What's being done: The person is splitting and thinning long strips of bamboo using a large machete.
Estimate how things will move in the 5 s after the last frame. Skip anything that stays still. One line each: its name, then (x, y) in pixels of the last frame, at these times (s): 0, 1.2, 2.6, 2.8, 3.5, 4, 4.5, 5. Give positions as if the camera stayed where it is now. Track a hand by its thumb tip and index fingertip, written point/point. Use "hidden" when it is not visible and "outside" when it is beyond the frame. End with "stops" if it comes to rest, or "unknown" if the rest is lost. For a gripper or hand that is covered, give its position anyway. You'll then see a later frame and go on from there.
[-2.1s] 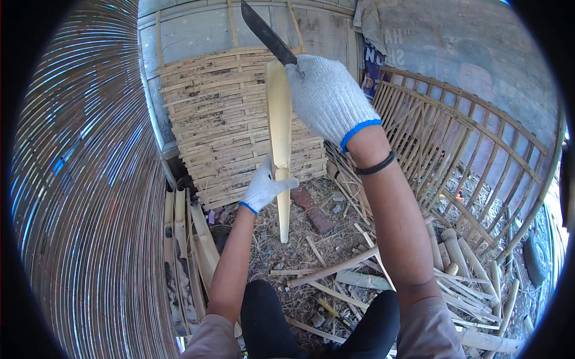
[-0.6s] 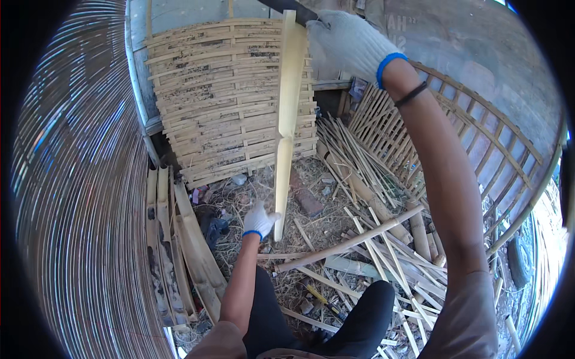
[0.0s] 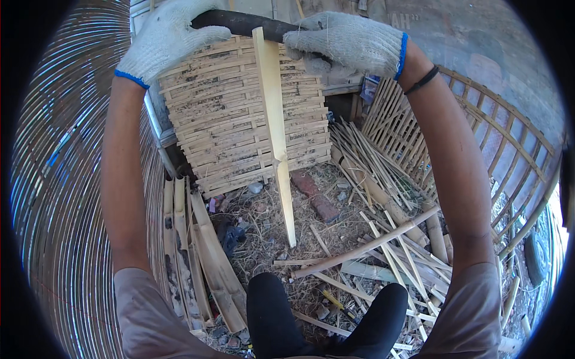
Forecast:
dark-bladed machete: (252, 25) (273, 111) hidden (290, 138) (286, 179) (312, 165) (301, 192) (295, 177)
long pale bamboo slat: (279, 148) (280, 155) (299, 136) (290, 147) (282, 168) (309, 173) (304, 172) (300, 179)
left hand: (225, 28)/(221, 7) (256, 118)/(249, 108) (270, 35)/(252, 37) (268, 117)/(258, 127) (293, 129)/(279, 128) (327, 111)/(315, 107) (312, 102)/(302, 105) (314, 104)/(298, 111)
right hand: (289, 46)/(297, 57) (293, 120)/(306, 120) (328, 34)/(348, 51) (307, 136)/(313, 132) (286, 190)/(299, 201) (313, 171)/(320, 174) (302, 202)/(309, 208) (296, 189)/(301, 201)

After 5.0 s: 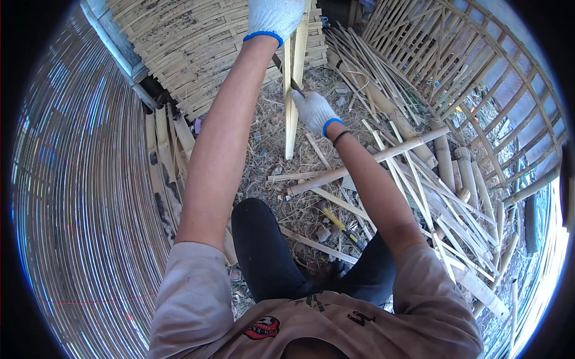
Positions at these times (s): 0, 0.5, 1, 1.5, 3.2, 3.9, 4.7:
dark-bladed machete: (289, 79) (297, 113) (298, 125) (292, 190) hidden (302, 210) (299, 231)
long pale bamboo slat: (293, 76) (301, 75) (291, 71) (264, 124) (296, 134) (305, 134) (289, 130)
left hand: outside outside outside outside (300, 139)/(293, 133) (312, 139)/(307, 135) (293, 141)/(291, 142)
right hand: (291, 92)/(299, 106) (307, 127)/(316, 129) (293, 142)/(301, 149) (285, 199)/(298, 206) (283, 210)/(284, 204) (313, 196)/(318, 198) (300, 234)/(313, 230)

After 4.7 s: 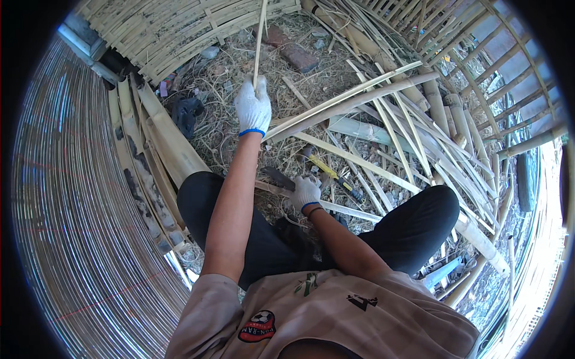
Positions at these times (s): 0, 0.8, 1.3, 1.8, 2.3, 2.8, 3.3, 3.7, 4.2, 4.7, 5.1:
long pale bamboo slat: (257, 67) (211, 18) (210, 34) (269, 46) (311, 75) (435, 136) hidden hidden hidden hidden hidden
thin split bamboo strip: (341, 99) (353, 93) (342, 101) (308, 62) (335, 54) (434, 135) hidden hidden hidden hidden hidden
wide tan bamboo slat: (355, 101) (355, 101) (355, 101) (355, 101) (355, 101) (356, 101) (357, 103) (349, 100) (330, 47) (199, 23) (188, 25)
left hand: (262, 78)/(260, 81) (219, 48)/(220, 48) (218, 61)/(217, 64) (274, 74)/(276, 77) (312, 105)/(301, 91) (301, 123)/(293, 108) (309, 123)/(299, 114) (300, 120)/(287, 112) (286, 115)/(267, 85) unknown
right hand: (283, 189)/(297, 183) (275, 108)/(277, 116) (291, 119)/(291, 120) (277, 149)/(286, 140) (285, 137)/(283, 143) (422, 115)/(410, 117) (343, 116)/(348, 121) (348, 92)/(345, 100) (313, 44)/(316, 46) (247, 84)/(251, 78) (275, 169)/(288, 154)

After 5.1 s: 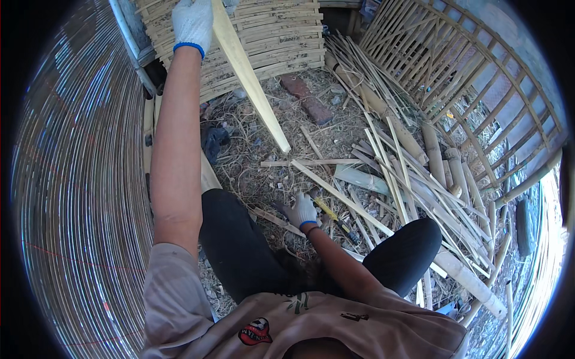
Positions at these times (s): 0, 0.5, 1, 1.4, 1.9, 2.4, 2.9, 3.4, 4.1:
dark-bladed machete: (282, 209) (284, 212) (313, 117) hidden hidden hidden hidden hidden hidden
wide tan bamboo slat: (241, 67) (234, 35) (245, 20) (272, 8) (278, 6) (279, 6) (276, 9) (273, 11) (278, 11)
left hand: outside outside outside outside outside outside outside (279, 7)/(288, 17) (282, 5)/(294, 19)
right hand: (284, 205)/(297, 195) (293, 220)/(297, 216) (318, 149)/(314, 144) outside unknown

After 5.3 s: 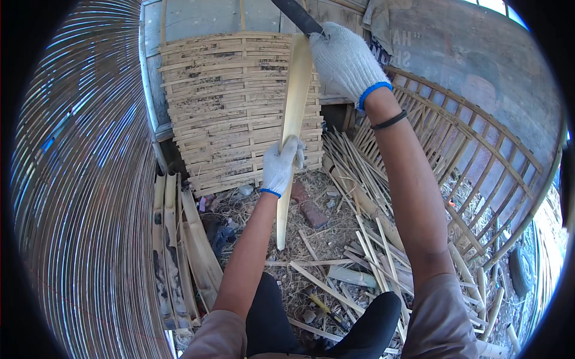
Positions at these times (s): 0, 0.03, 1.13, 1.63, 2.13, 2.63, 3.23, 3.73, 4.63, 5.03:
dark-bladed machete: (299, 16) (299, 16) (291, 16) (284, 17) (305, 17) (310, 23) (280, 70) (272, 77) (241, 74) (263, 126)
wide tan bamboo slat: (290, 142) (290, 142) (286, 142) (282, 145) (291, 152) (294, 149) (292, 148) (286, 152) (266, 150) (271, 144)
left hand: (294, 137)/(302, 147) (294, 137)/(302, 147) (289, 138)/(298, 148) (283, 146)/(287, 144) (293, 169)/(282, 163) (294, 188)/(286, 185) (284, 155)/(260, 136) (252, 77)/(243, 61) (220, 67)/(210, 61) (240, 108)/(232, 115)
right hand: (317, 36)/(321, 43) (317, 37)/(321, 43) (312, 47)/(315, 51) (310, 46)/(313, 46) (324, 46)/(327, 48) (334, 47)/(340, 54) (315, 89)/(320, 91) (301, 94)/(316, 101) (280, 79)/(287, 79) (287, 132)/(293, 128)

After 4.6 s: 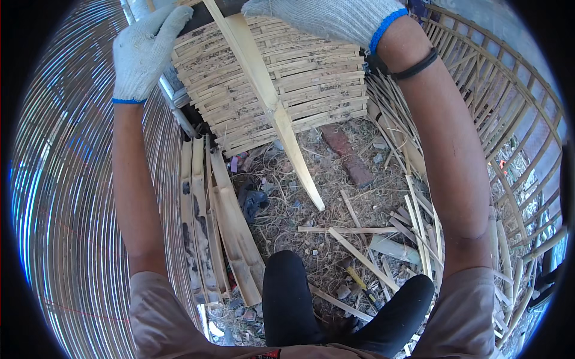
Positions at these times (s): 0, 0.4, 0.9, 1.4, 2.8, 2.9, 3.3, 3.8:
dark-bladed machete: (214, 11) (271, 74) (290, 101) (283, 128) (334, 93) (334, 93) (336, 107) (366, 113)
wide tan bamboo slat: (277, 109) (287, 98) (289, 84) (279, 109) (335, 99) (337, 102) (347, 112) (367, 119)
left hand: (186, 13)/(178, 11) (233, 56)/(228, 67) (257, 83)/(249, 93) (269, 132)/(259, 118) (338, 17)/(325, 18) (336, 20)/(322, 21) (348, 14)/(339, 10) (394, 19)/(378, 22)
right hand: outside (305, 79)/(318, 72) (313, 93)/(324, 94) (309, 137)/(322, 132) (336, 102)/(345, 102) (334, 103)/(344, 103) (339, 125)/(348, 143) (368, 124)/(372, 130)

